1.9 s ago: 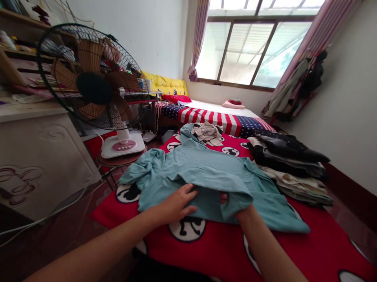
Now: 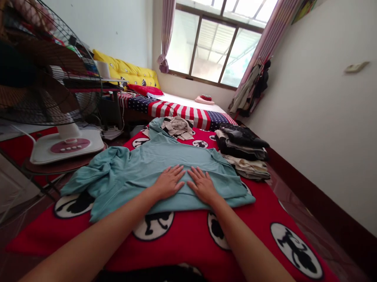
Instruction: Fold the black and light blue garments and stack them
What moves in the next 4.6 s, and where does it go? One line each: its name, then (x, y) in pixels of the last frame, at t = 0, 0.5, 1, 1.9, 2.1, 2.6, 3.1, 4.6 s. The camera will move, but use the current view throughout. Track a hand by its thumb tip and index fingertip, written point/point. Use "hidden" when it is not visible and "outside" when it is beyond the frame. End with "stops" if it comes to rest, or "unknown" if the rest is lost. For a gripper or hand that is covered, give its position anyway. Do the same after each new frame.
left hand: (186, 183)/(189, 173) (165, 185)/(166, 172) (144, 194)/(148, 178) (185, 182)/(186, 170) (185, 183)/(186, 170) (159, 139)/(164, 134) (155, 125)/(154, 126) (173, 177)/(173, 168)
right hand: (188, 181)/(187, 170) (207, 180)/(208, 169) (207, 179)/(209, 169) (216, 174)/(217, 174) (197, 169)/(195, 164) (197, 159)/(198, 155) (197, 159)/(198, 155) (211, 159)/(210, 152)

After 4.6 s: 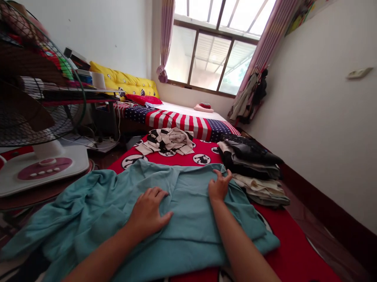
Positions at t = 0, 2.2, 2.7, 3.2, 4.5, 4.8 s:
light blue hoodie: (162, 213) (157, 222) (156, 224) (163, 224) (167, 228) (166, 232)
left hand: (169, 212)/(169, 197) (140, 224)/(143, 228) (135, 236)/(143, 237) (144, 215)/(146, 219) (132, 219)/(119, 222) (107, 270)/(110, 260)
right hand: (215, 180)/(214, 171) (240, 183)/(245, 187) (247, 186)/(245, 180) (167, 229)/(150, 223) (164, 255)/(133, 246) outside/(113, 234)

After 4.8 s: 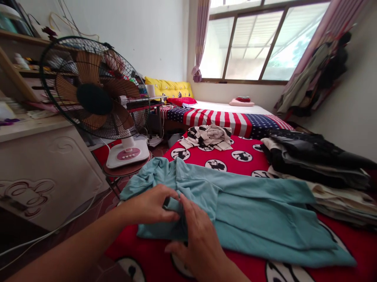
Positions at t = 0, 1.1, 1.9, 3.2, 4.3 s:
left hand: (177, 219)/(177, 214) (192, 178)/(190, 183) (197, 181)/(192, 183) (202, 166)/(197, 168) (227, 210)/(228, 190)
right hand: (168, 239)/(179, 197) (291, 157)/(295, 154) (282, 189)/(292, 187) (219, 207)/(213, 207) (248, 183)/(249, 185)

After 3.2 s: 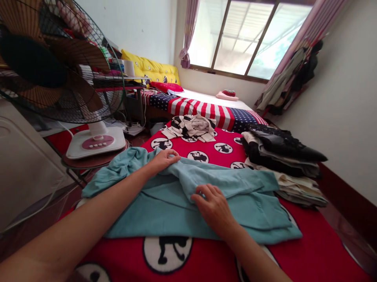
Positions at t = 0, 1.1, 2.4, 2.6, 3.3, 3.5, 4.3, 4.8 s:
light blue hoodie: (191, 197) (194, 200) (190, 198) (191, 199) (200, 198) (197, 200) stops
left hand: (184, 158)/(179, 159) (206, 200)/(209, 181) (158, 157)/(160, 153) (159, 158)/(162, 156) (154, 178)/(160, 168) (159, 176)/(163, 170) (153, 177)/(160, 176) (160, 177)/(156, 178)
right hand: (199, 199)/(192, 199) (228, 174)/(228, 175) (175, 154)/(175, 156) (174, 154)/(175, 156) (166, 178)/(164, 164) (169, 175)/(164, 165) (174, 167)/(167, 168) (183, 168)/(185, 165)

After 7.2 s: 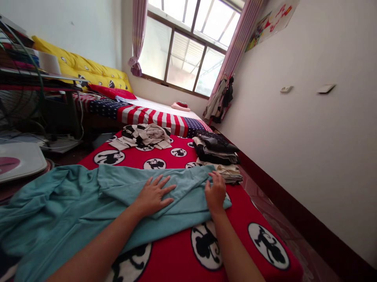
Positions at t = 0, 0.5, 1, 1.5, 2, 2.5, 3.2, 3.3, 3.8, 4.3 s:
light blue hoodie: (130, 202) (129, 202) (127, 208) (131, 207) (129, 206) (108, 214) (112, 205) (107, 204) (96, 211) (169, 206)
left hand: (172, 200)/(176, 186) (172, 200)/(176, 186) (173, 201)/(176, 186) (174, 200)/(176, 186) (174, 201)/(176, 186) (152, 176)/(153, 166) (99, 177)/(96, 167) (77, 178)/(73, 169) (52, 185)/(46, 178) (152, 182)/(149, 173)
right hand: (210, 181)/(210, 174) (207, 174)/(208, 175) (187, 179)/(189, 171) (212, 196)/(214, 188) (205, 179)/(209, 182) (150, 183)/(155, 172) (161, 195)/(160, 190) (162, 194)/(163, 188) (133, 198)/(137, 193) (198, 190)/(203, 178)

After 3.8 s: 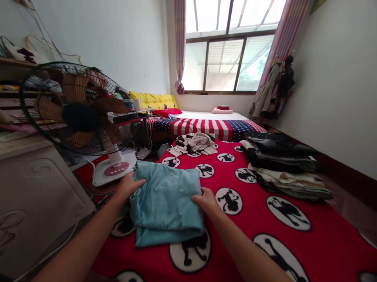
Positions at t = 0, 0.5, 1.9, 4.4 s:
light blue hoodie: (168, 202) (223, 211) (228, 208) (240, 211)
left hand: (146, 180)/(143, 175) (205, 185)/(201, 176) (171, 193)/(174, 195) (213, 188)/(213, 180)
right hand: (191, 197)/(193, 194) (255, 200)/(260, 187) unknown

